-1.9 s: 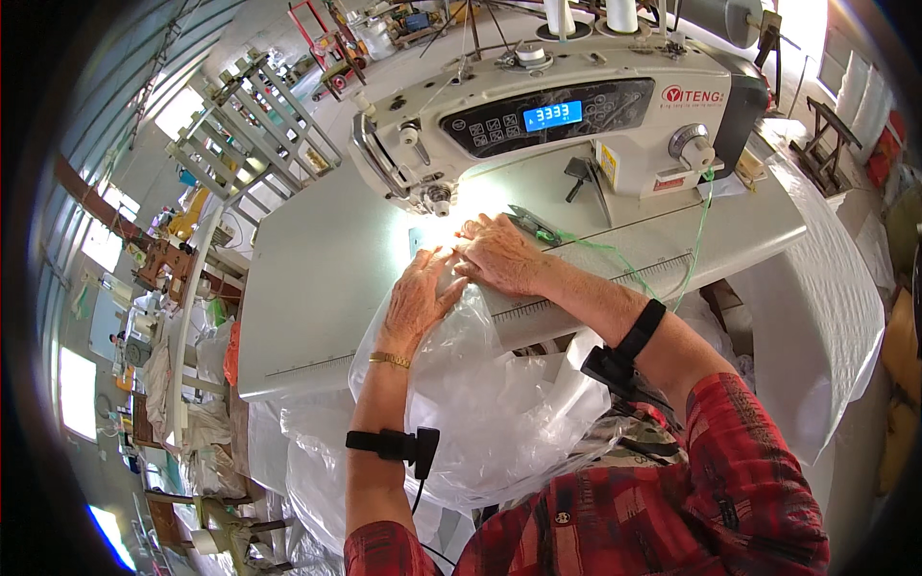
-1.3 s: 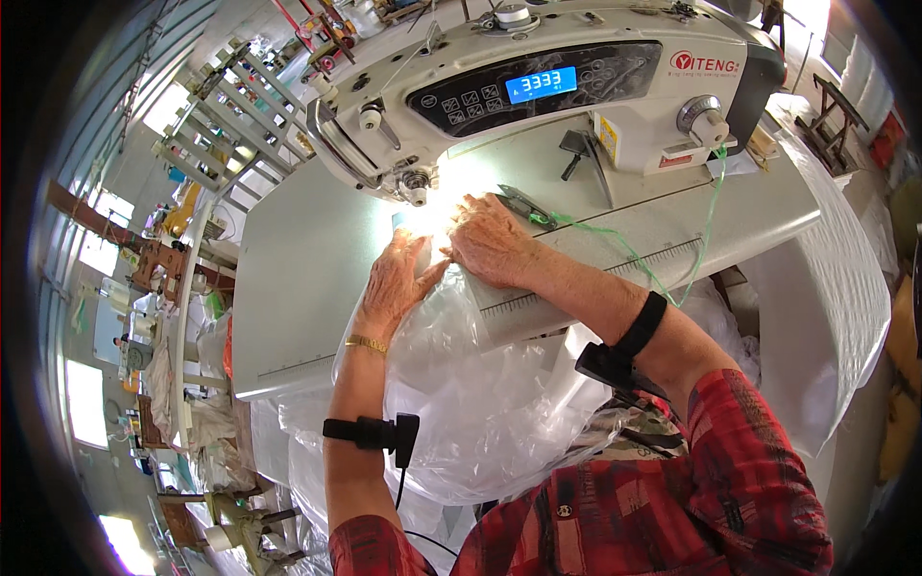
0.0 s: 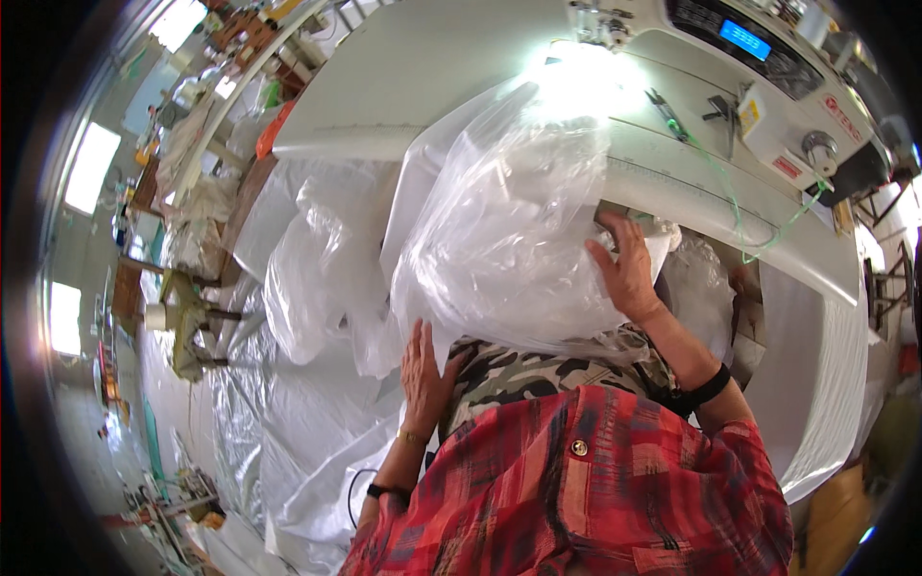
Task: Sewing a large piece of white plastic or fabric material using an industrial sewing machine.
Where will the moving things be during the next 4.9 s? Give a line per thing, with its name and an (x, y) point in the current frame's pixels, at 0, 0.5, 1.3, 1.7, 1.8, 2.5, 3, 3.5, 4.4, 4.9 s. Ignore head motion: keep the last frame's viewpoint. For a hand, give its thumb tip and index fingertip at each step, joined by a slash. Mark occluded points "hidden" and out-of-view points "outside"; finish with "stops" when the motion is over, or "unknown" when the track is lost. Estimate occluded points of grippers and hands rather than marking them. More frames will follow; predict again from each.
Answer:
large translucent white plastic sheet: (497, 238) (499, 243) (426, 246) (447, 246) (448, 256) (447, 255) (435, 275) (442, 256) (440, 270) (437, 266)
left hand: (460, 357)/(430, 329) (454, 320)/(443, 298) (305, 362)/(305, 339) (440, 319)/(437, 287) (390, 322)/(390, 315) (393, 361)/(380, 306) (321, 417)/(323, 413) (472, 304)/(461, 286) (490, 384)/(481, 377) (484, 317)/(481, 306)
right hand: (585, 245)/(601, 221) (562, 249)/(566, 260) (533, 276)/(521, 278) (544, 287)/(530, 281) (548, 289)/(534, 280) (551, 284)/(538, 281) (549, 282)/(537, 285) (555, 287)/(544, 290) (491, 318)/(480, 318) (485, 353)/(477, 355)

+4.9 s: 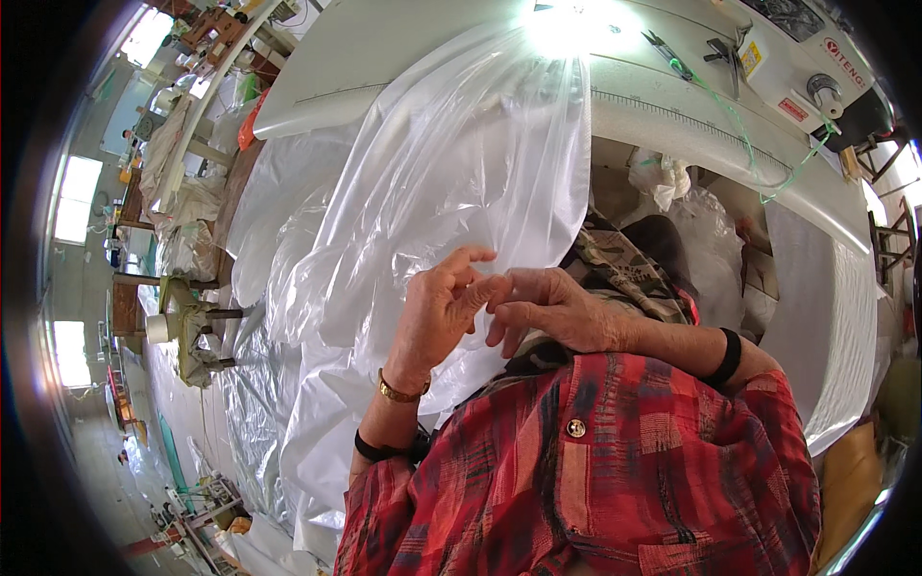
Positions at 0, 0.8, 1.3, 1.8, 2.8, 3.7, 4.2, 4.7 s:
large translucent white plastic sheet: (439, 223) (442, 211) (445, 205) (451, 185) (436, 206) (439, 190) (455, 161) (460, 145)
left hand: (496, 274)/(491, 263) (525, 279)/(501, 233) (478, 241)/(481, 247) (487, 237)/(498, 237) (525, 256)/(523, 260) (496, 272)/(507, 256) (516, 280)/(520, 248) (526, 222)/(539, 206)
right hand: (501, 313)/(492, 316) (497, 346)/(510, 329) (511, 363)/(527, 342) (544, 239)/(547, 237) (529, 319)/(529, 303) (567, 121)/(570, 117) (558, 68)/(573, 53) (556, 68)/(573, 54)

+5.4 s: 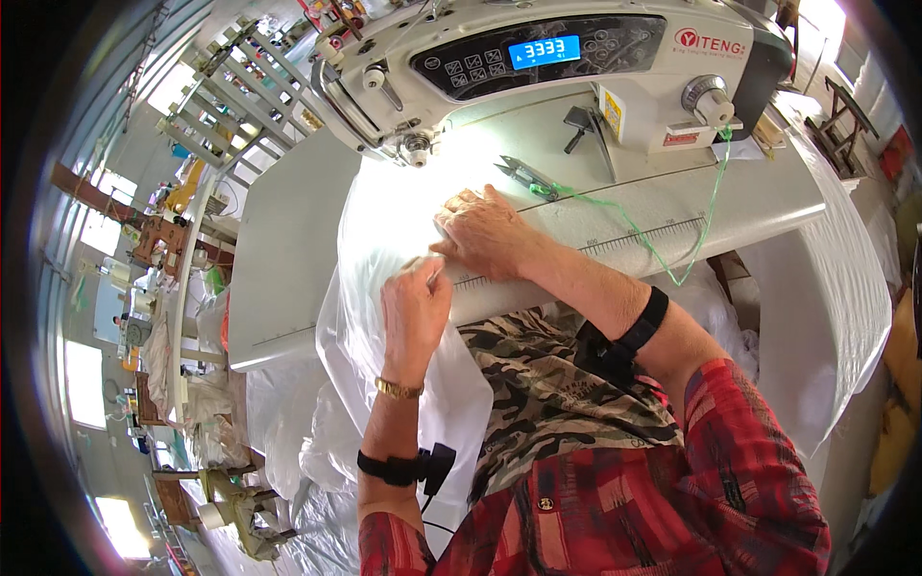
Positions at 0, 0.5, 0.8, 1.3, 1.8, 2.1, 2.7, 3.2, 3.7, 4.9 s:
large translucent white plastic sheet: (382, 310) (382, 313) (399, 334) (411, 355) (416, 357) (406, 357) (395, 374) (393, 368) (393, 378) (369, 366)
left hand: (437, 275)/(438, 267) (450, 306)/(409, 263) (417, 416)/(365, 403) (315, 453)/(297, 439) (361, 410)/(337, 388) (452, 407)/(440, 397) (448, 452)/(450, 452) (395, 451)/(394, 445) (488, 450)/(488, 445) (447, 472)/(446, 469)
right hand: (438, 244)/(449, 225) (457, 230)/(442, 203) (472, 275)/(474, 255) (474, 412)/(468, 419) (518, 398)/(502, 393) (525, 403)/(514, 389) (504, 432)/(503, 429) (498, 432)/(502, 428) (502, 460)/(507, 453) (457, 466)/(462, 451)

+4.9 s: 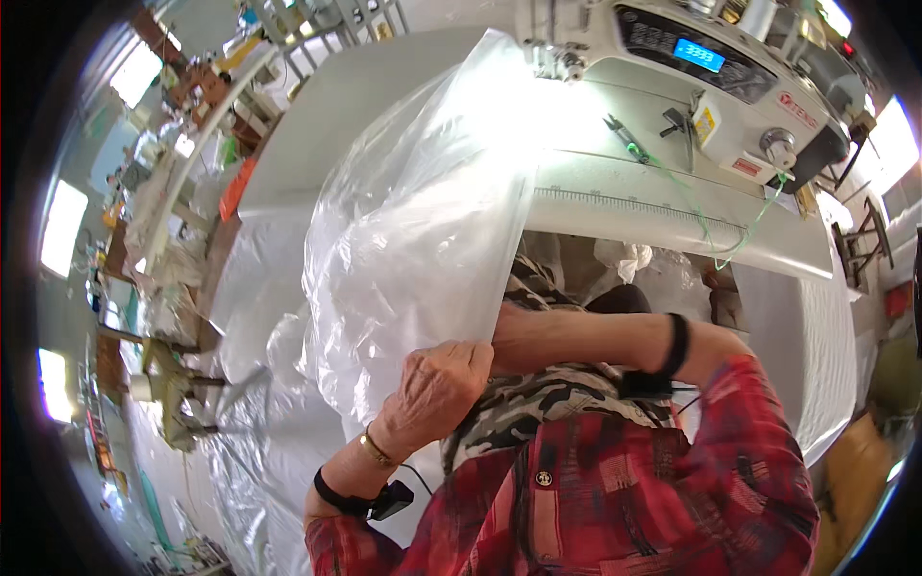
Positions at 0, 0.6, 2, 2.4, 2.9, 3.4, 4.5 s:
large translucent white plastic sheet: (411, 245) (421, 274) (452, 225) (448, 208) (433, 185) (446, 190) (425, 225)
left hand: (469, 372)/(473, 366) (501, 378)/(505, 362) (508, 359)/(530, 338) (509, 307)/(522, 290) (513, 210)/(523, 199) (468, 142)/(460, 113) (436, 325)/(415, 311)
right hand: (470, 374)/(476, 362) (432, 211)/(410, 185) (536, 158)/(542, 142) (532, 159)/(548, 152) (527, 165)/(540, 150) (539, 155)/(541, 149) (497, 274)/(502, 259)

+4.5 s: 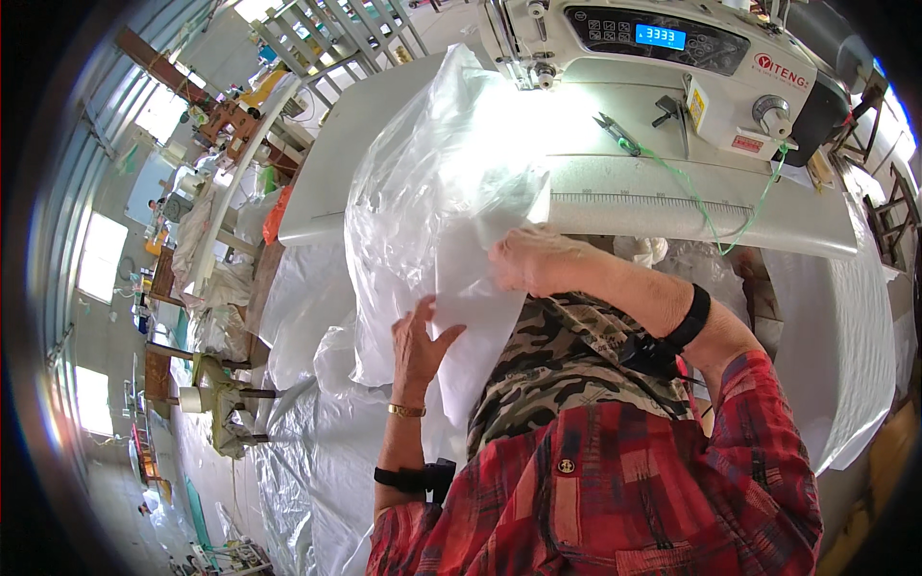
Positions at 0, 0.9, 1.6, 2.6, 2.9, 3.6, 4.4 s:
large translucent white plastic sheet: (439, 238) (465, 275) (462, 266) (477, 259) (461, 256) (442, 259) (451, 257)
left hand: (458, 327)/(437, 315) (398, 272)/(396, 275) (440, 325)/(433, 330) (532, 306)/(533, 302) (537, 305)/(537, 303) (515, 310)/(515, 289) (535, 318)/(541, 295)
right hand: (504, 277)/(510, 263) (593, 339)/(584, 330) (479, 327)/(474, 337) (584, 291)/(590, 285) (547, 350)/(561, 349) (517, 307)/(518, 306) (549, 180)/(554, 176)

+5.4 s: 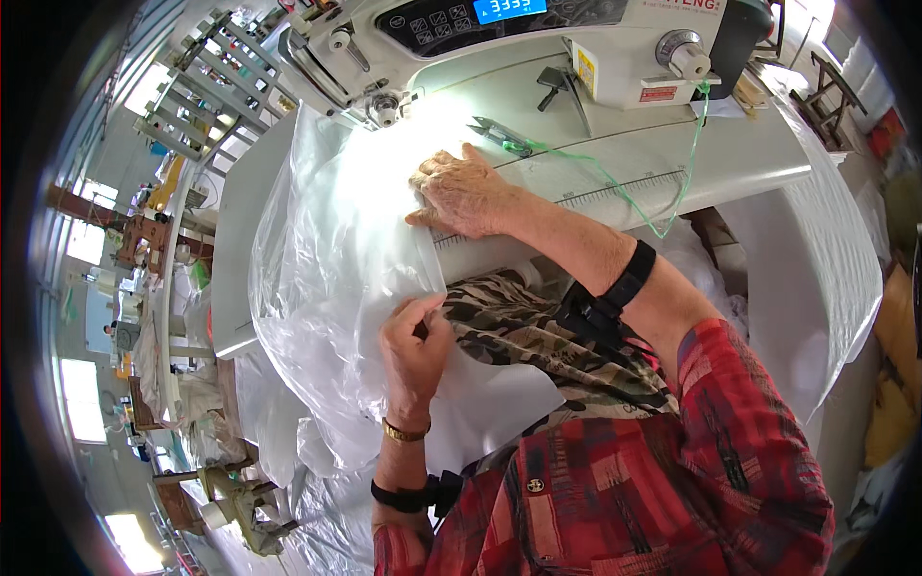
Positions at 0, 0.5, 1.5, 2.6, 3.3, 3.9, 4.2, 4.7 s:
large translucent white plastic sheet: (353, 274) (340, 283) (358, 297) (298, 318) (302, 325) (308, 346) (307, 343) (312, 310)
left hand: (436, 316)/(441, 294) (414, 221)/(412, 209) (369, 364)/(358, 357) (368, 267)/(356, 263) (432, 281)/(429, 279) (441, 285)/(431, 269) (445, 299)/(430, 268) (455, 288)/(450, 264)
right hand: (412, 222)/(421, 187) (431, 203)/(435, 194) (488, 301)/(497, 297) (461, 326)/(456, 330) (458, 358)/(473, 355) (476, 358)/(495, 349) (437, 209)/(436, 203) (434, 199)/(424, 183)

